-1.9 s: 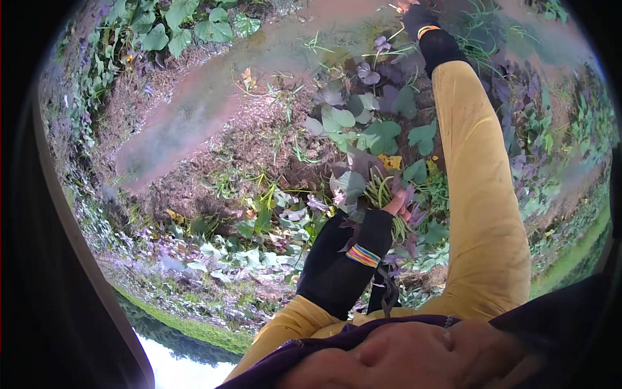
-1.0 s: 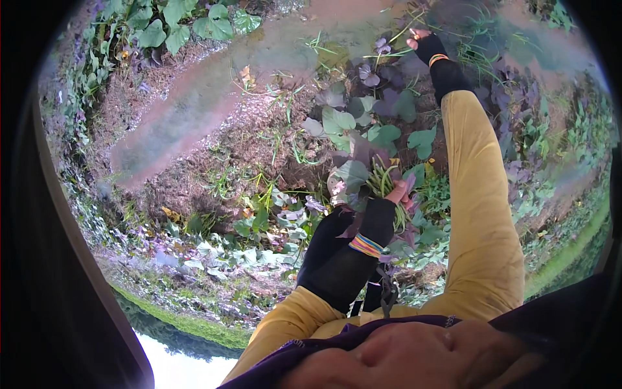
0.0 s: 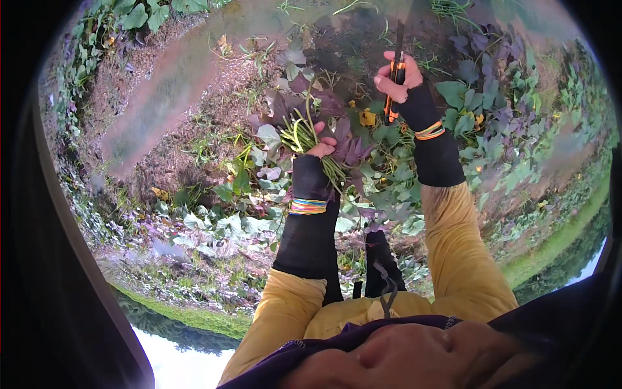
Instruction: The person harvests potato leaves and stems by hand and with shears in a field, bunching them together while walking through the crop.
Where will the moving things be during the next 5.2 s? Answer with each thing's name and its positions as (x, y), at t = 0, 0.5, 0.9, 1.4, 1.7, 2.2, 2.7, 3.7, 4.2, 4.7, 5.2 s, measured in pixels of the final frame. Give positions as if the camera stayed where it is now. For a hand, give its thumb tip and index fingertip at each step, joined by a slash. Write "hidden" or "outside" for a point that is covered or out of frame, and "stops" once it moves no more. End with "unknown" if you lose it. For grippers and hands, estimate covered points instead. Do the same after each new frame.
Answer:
bunch of sweet potato stems and leaves: (307, 142) (323, 200) (403, 242) (431, 250) (433, 254) (449, 266) (427, 230) (411, 247) (405, 260) (432, 260) (456, 295)
orange and black shears: (397, 72) (388, 126) (437, 220) (441, 265) (431, 268) (445, 232) (419, 253) (427, 230) (435, 251) (428, 273) (458, 280)
left hand: (325, 149)/(322, 128) (341, 209)/(341, 187) (408, 258)/(412, 247) (437, 250)/(437, 243) (437, 253)/(436, 247) (457, 258)/(452, 262) (426, 241)/(424, 233) (411, 253)/(413, 243) (414, 253)/(408, 252) (436, 256)/(431, 250) (460, 296)/(458, 293)
right hand: (372, 82)/(380, 61) (391, 135)/(386, 122) (431, 230)/(425, 218) (438, 267)/(445, 260) (429, 269)/(433, 263) (443, 235)/(442, 232) (419, 256)/(422, 249) (424, 232)/(422, 229) (432, 255)/(433, 246) (428, 273)/(431, 268) (458, 279)/(453, 276)

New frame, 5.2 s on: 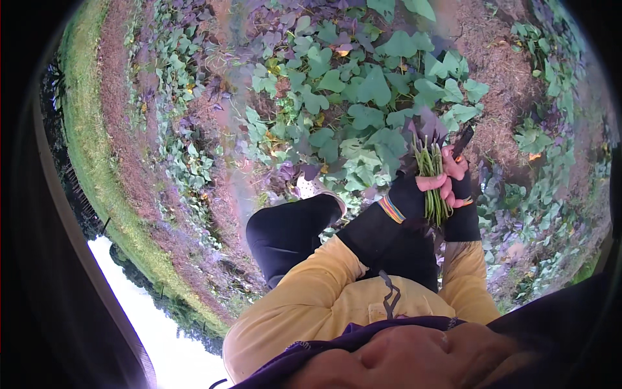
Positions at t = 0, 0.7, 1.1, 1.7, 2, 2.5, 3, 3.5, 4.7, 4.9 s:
bunch of sweet potato stems and leaves: (431, 177) (321, 138) (277, 108) (283, 99) (282, 101) (286, 78) (279, 70) (267, 65) (255, 102) (265, 93)
orange and black shears: (460, 151) (367, 80) (249, 50) (268, 83) (303, 74) (287, 53) (283, 38) (264, 38) (278, 60) (282, 60)
left hand: (440, 173)/(449, 172) (307, 123)/(316, 131) (270, 101)/(276, 102) (282, 89)/(290, 81) (291, 92)/(288, 92) (288, 70)/(295, 66) (275, 65)/(279, 61) (264, 57)/(268, 55) (245, 106)/(256, 98) (264, 80)/(271, 81)
right hand: (445, 151)/(438, 154) (354, 91)/(359, 86) (240, 55)/(243, 53) (266, 91)/(272, 91) (304, 78)/(304, 74) (283, 65)/(292, 63) (284, 45)/(280, 48) (266, 50)/(270, 49) (272, 64)/(275, 68) (281, 71)/(287, 70)

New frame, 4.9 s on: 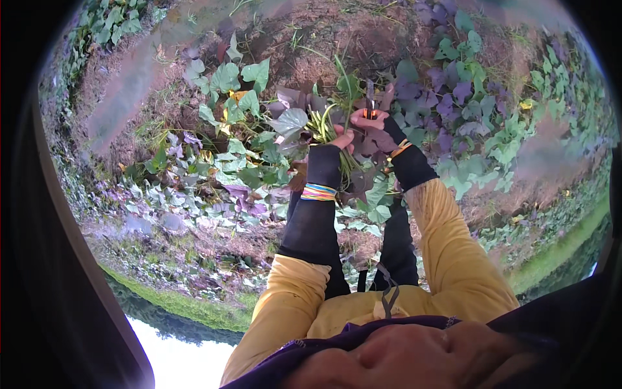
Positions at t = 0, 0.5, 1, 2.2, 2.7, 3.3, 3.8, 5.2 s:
bunch of sweet potato stems and leaves: (323, 131) (349, 145) (394, 166) (401, 191) (391, 182) (432, 184) (426, 185) (422, 185)
orange and black shears: (370, 109) (412, 118) (440, 145) (435, 67) (459, 172) (476, 146) (488, 152) (457, 174)
left hand: (344, 128)/(343, 130) (371, 155)/(367, 145) (407, 170)/(408, 169) (411, 180)/(407, 192) (402, 174)/(404, 177) (444, 192)/(445, 193) (431, 200)/(433, 199) (428, 180)/(430, 181)
right hand: (355, 117)/(355, 115) (409, 125)/(407, 113) (434, 157)/(434, 151) (425, 72)/(431, 58) (446, 171)/(449, 169) (474, 153)/(477, 142) (479, 157)/(481, 158) (446, 178)/(445, 171)

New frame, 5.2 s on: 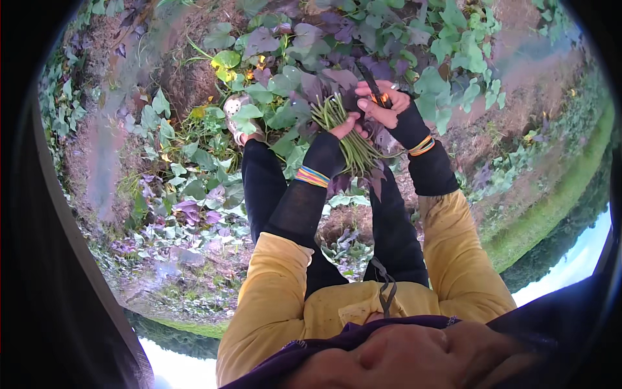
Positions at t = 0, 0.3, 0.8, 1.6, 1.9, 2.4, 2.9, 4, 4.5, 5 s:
bunch of sweet potato stems and leaves: (343, 128) (299, 126) (225, 106) (283, 109) (275, 117) (326, 152) (371, 178) (396, 164) (398, 180) (430, 184)
orange and black shears: (377, 93) (313, 75) outside (333, 49) (341, 35) (370, 125) (459, 141) (426, 162) (427, 158) (442, 178)
left hand: (348, 119)/(354, 119) (307, 119)/(316, 113) (225, 85)/(236, 94) (304, 118)/(307, 103) (298, 137)/(299, 126) (350, 175)/(348, 153) (386, 174)/(385, 173) (410, 163)/(408, 161) (401, 167)/(405, 168) (435, 180)/(437, 172)
right hand: (362, 104)/(362, 98) (302, 87)/(299, 87) outside (325, 68)/(335, 47) (343, 33)/(344, 29) (361, 137)/(368, 142) (448, 143)/(449, 136) (420, 169)/(416, 168) (418, 163)/(413, 154) (432, 191)/(427, 167)

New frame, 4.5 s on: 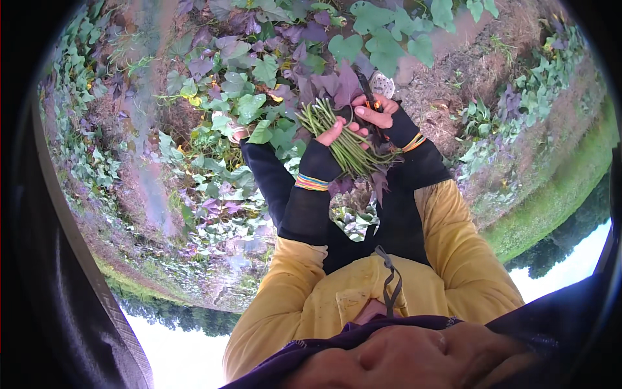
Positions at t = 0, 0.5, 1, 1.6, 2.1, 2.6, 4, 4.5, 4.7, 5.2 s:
bunch of sweet potato stems and leaves: (338, 136) (366, 131) (482, 137) (507, 120) (419, 32) outside (415, 2) outside outside hidden
orange and black shears: (372, 101) (411, 116) (491, 96) (485, 93) outside outside outside outside outside hidden
left hand: (336, 122)/(343, 121) (370, 125)/(376, 113) (484, 126)/(484, 123) (517, 119)/(514, 120) (426, 18)/(436, 34) outside (443, 16)/(434, 14) (462, 22)/(445, 9) (517, 48)/(505, 29) unknown
right hand: (358, 111)/(355, 103) (397, 136)/(389, 109) (491, 94)/(475, 101) (472, 84)/(465, 83) outside outside outside outside outside unknown

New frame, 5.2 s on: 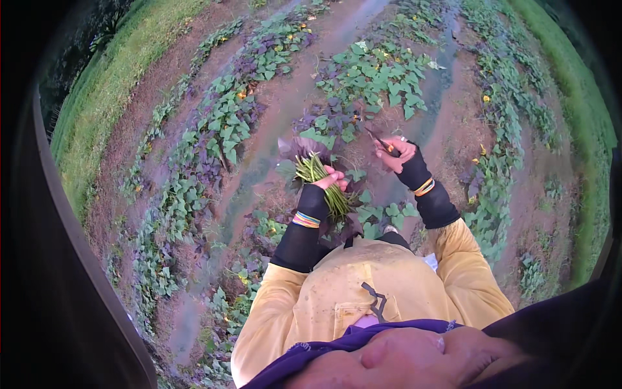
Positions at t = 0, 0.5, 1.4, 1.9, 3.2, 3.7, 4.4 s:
bunch of sweet potato stems and leaves: (321, 180) (338, 164) (359, 169) (275, 176) (336, 132) (325, 133) (344, 133)
orange and black shears: (385, 146) (365, 161) (369, 125) (458, 162) (332, 108) (305, 122) (326, 116)
left hand: (334, 175)/(334, 171) (340, 146)/(346, 139) (363, 153)/(370, 149) (265, 156)/(273, 167) (325, 127)/(331, 128) (319, 132)/(324, 130) (352, 123)/(352, 126)
right hand: (380, 155)/(378, 142) (368, 167)/(361, 157) (354, 136)/(353, 131) (451, 156)/(454, 154) (333, 110)/(333, 108) (305, 123)/(307, 123) (326, 114)/(325, 116)

